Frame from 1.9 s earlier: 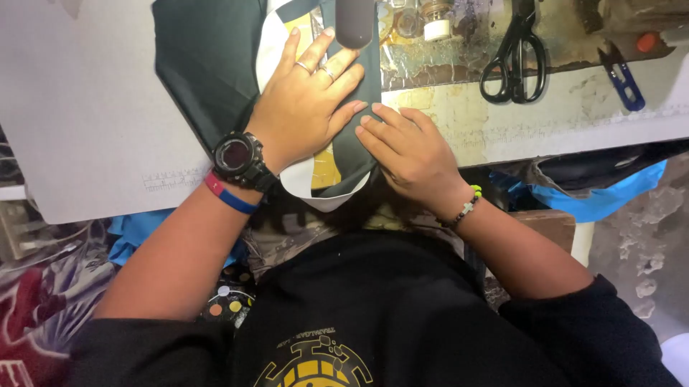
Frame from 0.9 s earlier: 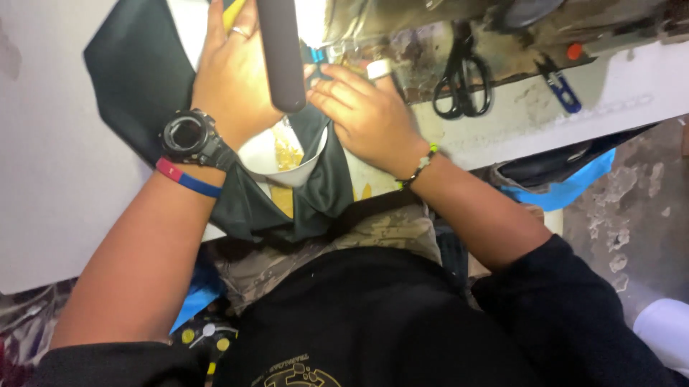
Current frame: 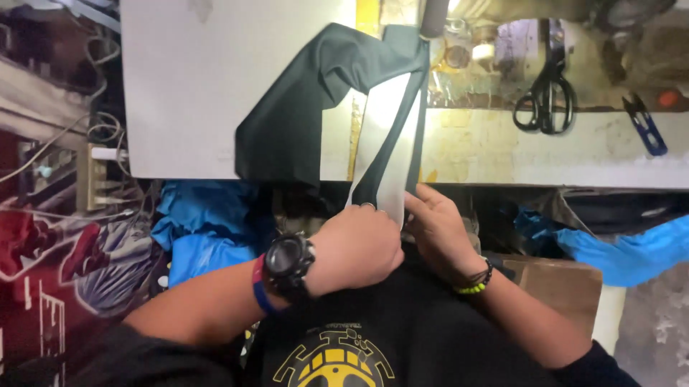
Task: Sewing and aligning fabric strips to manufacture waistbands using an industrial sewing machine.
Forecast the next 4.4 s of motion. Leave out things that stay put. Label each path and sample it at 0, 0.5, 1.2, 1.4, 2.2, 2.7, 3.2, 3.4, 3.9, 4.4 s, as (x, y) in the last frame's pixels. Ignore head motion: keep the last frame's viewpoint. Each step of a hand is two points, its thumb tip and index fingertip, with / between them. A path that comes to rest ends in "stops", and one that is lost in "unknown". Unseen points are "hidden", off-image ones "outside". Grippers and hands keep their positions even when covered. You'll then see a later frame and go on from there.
dark green fabric waistband with white backing: (361, 113) (350, 118) (364, 121) (363, 123) (383, 115) (365, 116) (361, 114) (361, 112) (356, 107) (363, 112)
left hand: (402, 246)/(377, 249) (394, 114)/(372, 123) (390, 222)/(379, 228) (390, 227)/(385, 229) (413, 120)/(397, 137) (415, 149)/(403, 152) (396, 132)/(392, 149) (392, 131)/(390, 145) (398, 130)/(389, 144) (388, 92)/(376, 102)
right hand: (404, 201)/(397, 187) (387, 205)/(379, 201) (396, 212)/(394, 216) (401, 214)/(400, 220) (413, 210)/(414, 227) (421, 147)/(423, 152) (433, 146)/(431, 152) (440, 133)/(436, 139) (427, 171)/(405, 149) (433, 165)/(408, 150)

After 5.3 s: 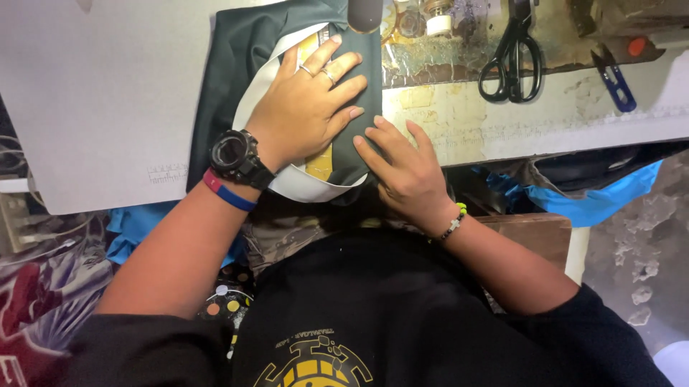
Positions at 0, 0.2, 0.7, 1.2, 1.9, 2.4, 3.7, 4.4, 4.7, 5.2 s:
dark green fabric waistband with white backing: (291, 102) (289, 101) (286, 83) (282, 84) (320, 128) (306, 103) (317, 107) (332, 104) (338, 107) (341, 106)
left hand: (358, 108)/(358, 87) (358, 106)/(359, 83) (353, 57)/(354, 43) (349, 8)/(339, 23) (390, 260)/(358, 249) (338, 135)/(304, 137) (302, 83)/(298, 71) (321, 75)/(318, 85) (331, 81)/(325, 92) (325, 60)/(328, 74)
right hand: (393, 165)/(359, 143) (390, 162)/(359, 141) (390, 115)/(359, 98) (391, 79)/(357, 56) (375, 94)/(384, 38) (359, 173)/(361, 162) (332, 79)/(322, 72) (354, 85)/(364, 98) (359, 71)/(365, 91) (367, 73)/(367, 87)

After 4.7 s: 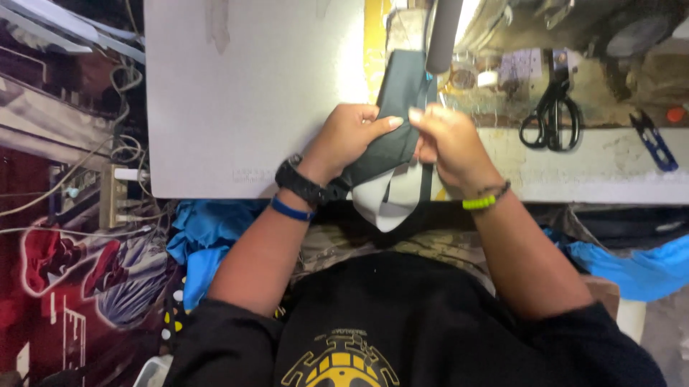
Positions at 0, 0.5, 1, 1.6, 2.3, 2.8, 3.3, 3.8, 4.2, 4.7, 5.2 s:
dark green fabric waistband with white backing: (393, 140) (395, 140) (395, 142) (393, 138) (405, 147) (405, 144) (406, 145) (382, 149) (386, 151) (395, 151) (396, 154)
left hand: (391, 118)/(384, 127) (386, 103)/(386, 115) (387, 101)/(384, 113) (392, 104)/(390, 114) (404, 122)/(400, 127) (411, 125)/(403, 129) (400, 121)/(400, 133) (389, 251)/(388, 221) (397, 246)/(365, 244) (409, 221)/(381, 203) (383, 234)/(378, 243)
right hand: (414, 113)/(418, 129) (420, 116)/(419, 127) (419, 118)/(416, 128) (413, 120)/(412, 129) (414, 122)/(410, 133) (417, 121)/(410, 132) (418, 122)/(417, 138) (408, 179)/(424, 178) (398, 208)/(397, 211) (405, 216)/(403, 214) (391, 222)/(397, 220)

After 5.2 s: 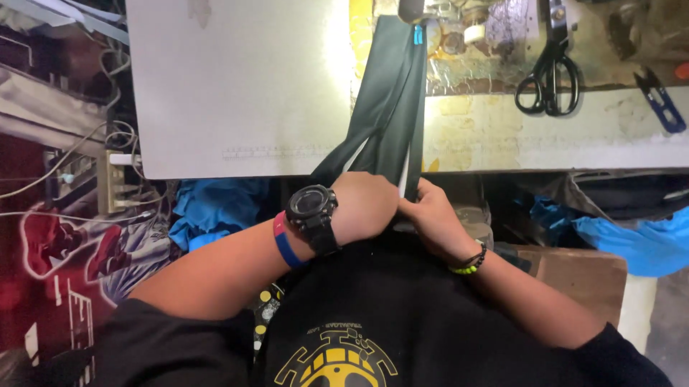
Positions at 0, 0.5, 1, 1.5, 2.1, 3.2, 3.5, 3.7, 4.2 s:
dark green fabric waistband with white backing: (385, 124) (391, 127) (392, 124) (391, 132) (400, 130) (399, 110) (398, 106) (400, 106) (404, 105)
left hand: (375, 208)/(370, 216) (382, 210)/(382, 215) (397, 219)/(401, 221) (382, 101)/(369, 112) (408, 102)/(389, 100) (394, 121)/(392, 129) (401, 117)/(392, 141) (397, 118)/(394, 140) (402, 119)/(369, 138)
right hand: (381, 193)/(388, 191) (390, 201)/(394, 205) (402, 211)/(394, 209) (391, 197)/(383, 202) (409, 201)/(400, 202) (429, 137)/(427, 144) (426, 135)/(425, 145) (428, 137)/(427, 145) (435, 121)/(408, 115)

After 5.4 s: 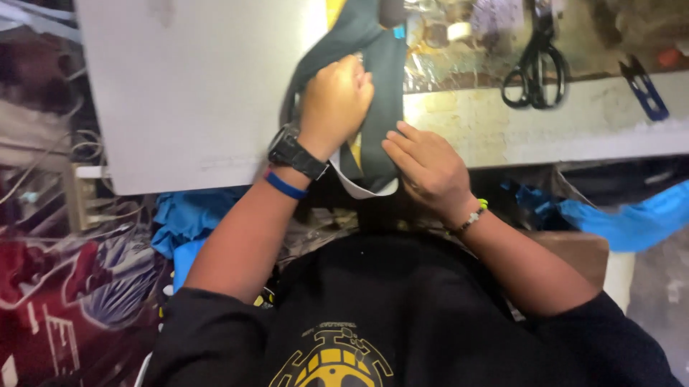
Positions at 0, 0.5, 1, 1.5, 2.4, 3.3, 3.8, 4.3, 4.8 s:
dark green fabric waistband with white backing: (364, 99) (359, 102) (352, 97) (353, 83) (350, 64) (346, 87) (356, 105) (362, 100) (366, 100)
left hand: (363, 78)/(355, 86) (403, 110)/(414, 68) (382, 107)/(388, 94) (383, 75)/(378, 73) (370, 54)/(368, 49) (362, 218)/(357, 189) (358, 205)/(344, 200) (377, 110)/(368, 114) (349, 198)/(342, 198)
right hand: (405, 150)/(386, 144) (410, 152)/(388, 145) (409, 149)/(387, 141) (406, 114)/(387, 109) (408, 85)/(384, 59) (415, 73)/(384, 58) (377, 134)/(382, 97) (371, 180)/(370, 174) (375, 189)/(373, 193)

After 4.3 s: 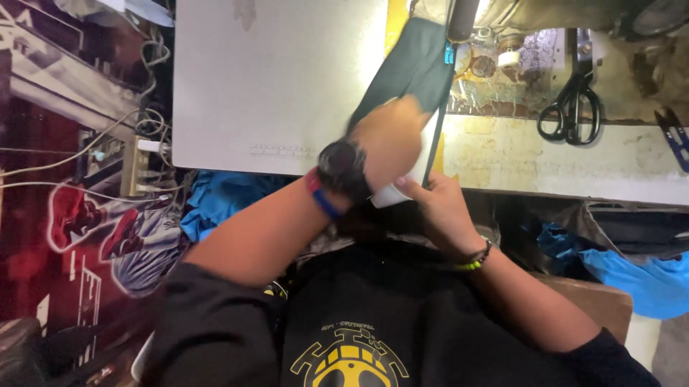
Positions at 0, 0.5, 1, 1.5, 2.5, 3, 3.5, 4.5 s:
dark green fabric waistband with white backing: (409, 113) (413, 114) (410, 125) (414, 126) (419, 126) (425, 130) (420, 121) (417, 114)
left hand: (420, 124)/(411, 127) (381, 201)/(375, 201) (413, 207)/(410, 215) (408, 217)/(408, 224) (430, 135)/(407, 146) (427, 148)/(400, 155) (423, 147)/(399, 158) (421, 132)/(407, 149)
right hand: (407, 185)/(405, 180) (408, 195)/(406, 199) (414, 203)/(416, 214) (427, 200)/(413, 204) (425, 203)/(424, 215) (427, 202)/(429, 216) (453, 140)/(450, 153) (447, 149)/(444, 156)

